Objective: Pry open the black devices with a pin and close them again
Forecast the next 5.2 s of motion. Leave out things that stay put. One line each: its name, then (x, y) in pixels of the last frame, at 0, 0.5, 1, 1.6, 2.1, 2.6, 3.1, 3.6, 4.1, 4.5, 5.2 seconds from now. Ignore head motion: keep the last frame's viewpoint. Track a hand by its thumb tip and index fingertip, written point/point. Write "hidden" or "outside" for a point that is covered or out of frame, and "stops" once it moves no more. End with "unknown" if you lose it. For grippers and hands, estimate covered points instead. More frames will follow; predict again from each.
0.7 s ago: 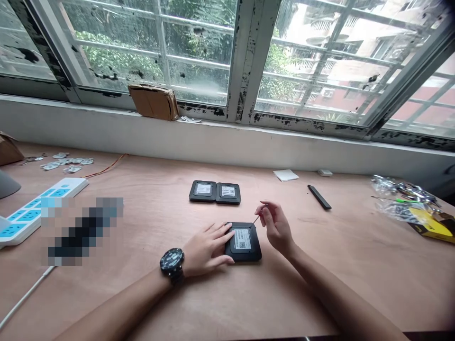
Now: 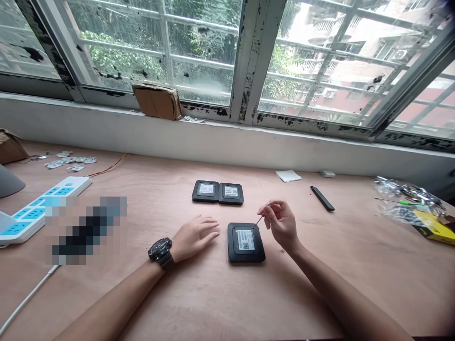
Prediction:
black square device with label: (246, 242) (246, 242) (246, 242) (244, 242) (233, 239) (168, 210) (184, 188) (207, 192) stops
black square device with label: (231, 193) (231, 193) (231, 193) (231, 193) (231, 193) (231, 193) (238, 203) (242, 229) (244, 230) (243, 229) (247, 232)
black square device with label: (206, 190) (206, 190) (206, 190) (206, 190) (206, 190) (206, 190) (209, 190) (232, 195) stops
small red-handled screwdriver pin: (261, 218) (238, 216) (237, 217) (275, 216) (273, 218) (277, 212) (277, 212) (277, 212) hidden hidden (265, 210)
left hand: (217, 234)/(221, 226) (211, 227)/(214, 222) (211, 227)/(215, 222) (212, 252)/(234, 242) (241, 261)/(247, 240) (179, 221)/(182, 206) (198, 202)/(201, 189) (220, 205)/(225, 194) (241, 236)/(240, 218) (241, 248)/(253, 241) (231, 250)/(241, 233)
right hand: (265, 207)/(266, 207) (244, 207)/(240, 209) (241, 211)/(235, 213) (271, 217)/(271, 217) (266, 221)/(266, 218) (239, 218)/(234, 210) (240, 228)/(236, 209) (252, 260)/(241, 246) (265, 208)/(262, 201) (267, 207)/(265, 206) (273, 207)/(267, 203)

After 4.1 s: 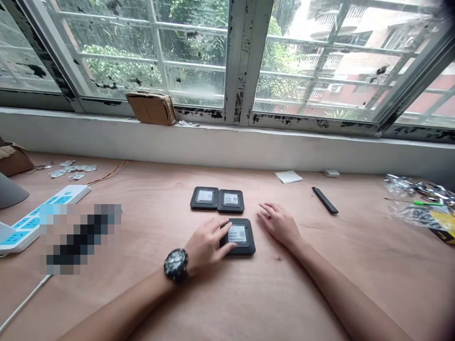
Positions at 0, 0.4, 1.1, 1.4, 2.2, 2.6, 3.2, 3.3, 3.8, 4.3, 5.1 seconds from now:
small red-handled screwdriver pin: hidden hidden (257, 216) (255, 218) (236, 216) (233, 215) (269, 219) (268, 220) (281, 217) stops
left hand: (233, 243)/(233, 224) (233, 256)/(247, 248) (223, 258)/(233, 240) (222, 256)/(233, 240) (214, 250)/(219, 242) (214, 250)/(218, 244) (217, 247)/(221, 223) (219, 252)/(223, 222) (236, 268)/(234, 215) (233, 264)/(230, 213) (233, 269)/(225, 210)
right hand: (261, 212)/(258, 205) (262, 211)/(261, 210) (266, 212)/(260, 208) (260, 213)/(253, 210) (238, 208)/(235, 206) (236, 205)/(226, 199) (265, 218)/(262, 218) (263, 220)/(260, 219) (242, 231)/(247, 224) (232, 231)/(243, 222) (230, 233)/(243, 225)

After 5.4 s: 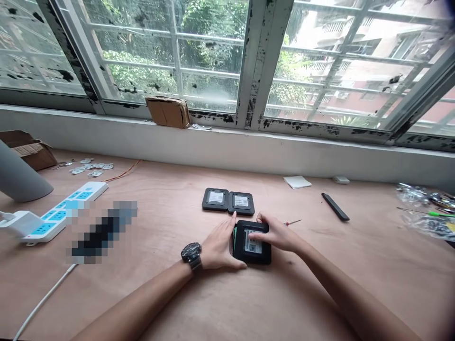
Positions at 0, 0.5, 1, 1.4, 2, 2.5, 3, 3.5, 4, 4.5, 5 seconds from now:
black square device with label: (249, 245) (222, 244) (226, 239) (227, 241) (227, 241) (244, 243) (251, 245) (247, 246) (247, 245) (248, 245) (251, 244)
black device cover: (252, 242) (271, 226) (266, 242) (261, 244) (261, 244) (282, 239) (260, 238) (247, 244) (247, 243) (248, 243) hidden
left hand: (246, 270)/(243, 214) (218, 264)/(211, 229) (225, 258)/(220, 229) (207, 267)/(209, 231) (203, 268)/(206, 232) (227, 261)/(234, 219) (220, 233)/(223, 220) (219, 232)/(224, 224) (219, 233)/(224, 224) (220, 234)/(224, 225) (222, 234)/(226, 230)
right hand: (250, 235)/(259, 228) (281, 227)/(276, 231) (287, 238)/(276, 239) (283, 249)/(276, 225) (280, 275)/(271, 222) (287, 251)/(288, 210) (254, 260)/(247, 217) (237, 267)/(231, 226) (235, 266)/(231, 226) (236, 269)/(232, 227) (264, 269)/(260, 222)

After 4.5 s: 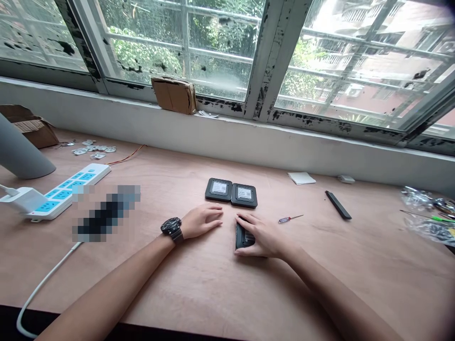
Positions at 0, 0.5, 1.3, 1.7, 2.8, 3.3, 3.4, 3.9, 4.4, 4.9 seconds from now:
small red-handled screwdriver pin: (289, 219) (289, 219) (289, 219) (289, 219) (269, 219) (265, 215) (254, 215) (247, 216) (295, 208) (283, 221)
left hand: (222, 223)/(226, 215) (225, 224)/(228, 220) (240, 258)/(248, 251) (236, 251)/(244, 243) (228, 233)/(232, 216) (220, 217)/(221, 212) (218, 215)/(219, 211) (218, 216)/(221, 214) (229, 236)/(246, 226) (262, 277)/(271, 246)
right hand: (237, 257)/(235, 218) (264, 260)/(264, 215) (259, 259)/(257, 222) (275, 233)/(265, 219) (281, 215)/(272, 206) (275, 203)/(270, 203) (263, 204)/(257, 204) (252, 210)/(244, 210) (289, 209)/(295, 210) (275, 221)/(273, 221)

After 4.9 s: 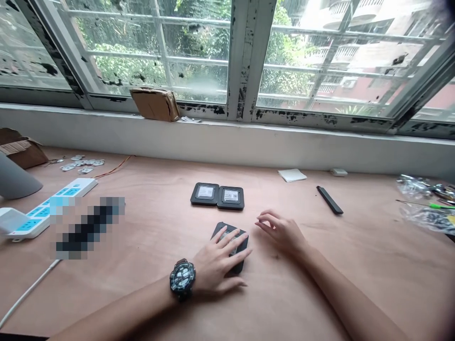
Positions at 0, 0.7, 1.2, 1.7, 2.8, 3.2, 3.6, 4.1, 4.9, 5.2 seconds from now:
black square device with label: (205, 193) (205, 193) (212, 195) (229, 197) stops
black square device with label: (230, 247) (171, 203) (188, 192) (205, 194) stops
black square device with label: (231, 197) (230, 197) (237, 223) (235, 240) (233, 242) (239, 243) stops
small red-handled screwdriver pin: (264, 223) (270, 221) (270, 221) (270, 221) (267, 215) (255, 221) (250, 218) (245, 216) (223, 218) (262, 205)
left hand: (244, 283)/(253, 250) (186, 213)/(186, 197) (201, 206)/(205, 192) (220, 208)/(222, 193) (220, 249)/(222, 220) (228, 257)/(230, 225) (222, 264)/(226, 222) (206, 244)/(210, 222) stops
right hand: (260, 222)/(259, 223) (238, 217)/(234, 206) (241, 244)/(234, 229) (241, 258)/(234, 242) (270, 208)/(270, 206) (261, 219)/(261, 216) (259, 210)/(252, 207) (259, 205)/(248, 203) (227, 213)/(223, 215) (256, 209)/(253, 204)

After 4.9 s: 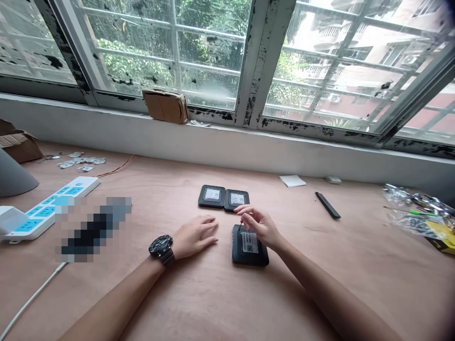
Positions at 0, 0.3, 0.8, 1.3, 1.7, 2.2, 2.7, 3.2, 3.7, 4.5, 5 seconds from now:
black square device with label: (250, 245) (250, 245) (251, 244) (248, 243) (246, 244) (245, 244) (216, 242) (223, 239) (222, 239) (235, 239) (249, 244)
black device cover: hidden hidden hidden hidden hidden (250, 240) (261, 231) (258, 240) (257, 241) (274, 237) (270, 233)
small red-handled screwdriver pin: (242, 220) (275, 208) (290, 226) stops
left hand: (218, 240)/(221, 225) (220, 242)/(223, 225) (246, 273)/(245, 222) (241, 267)/(241, 218) (238, 267)/(237, 216) (239, 268)/(240, 219) (214, 262)/(208, 228) (219, 255)/(216, 230) (201, 264)/(202, 226) (217, 262)/(223, 216) (218, 240)/(220, 212)
right hand: (244, 215)/(238, 217) (268, 212)/(263, 207) (259, 233)/(258, 227) (243, 239)/(254, 227) (239, 236)/(251, 228) (250, 232)/(255, 228) (275, 229)/(271, 231) (280, 238)/(269, 240) (276, 254)/(271, 223) (283, 251)/(282, 213) (262, 245)/(255, 209)

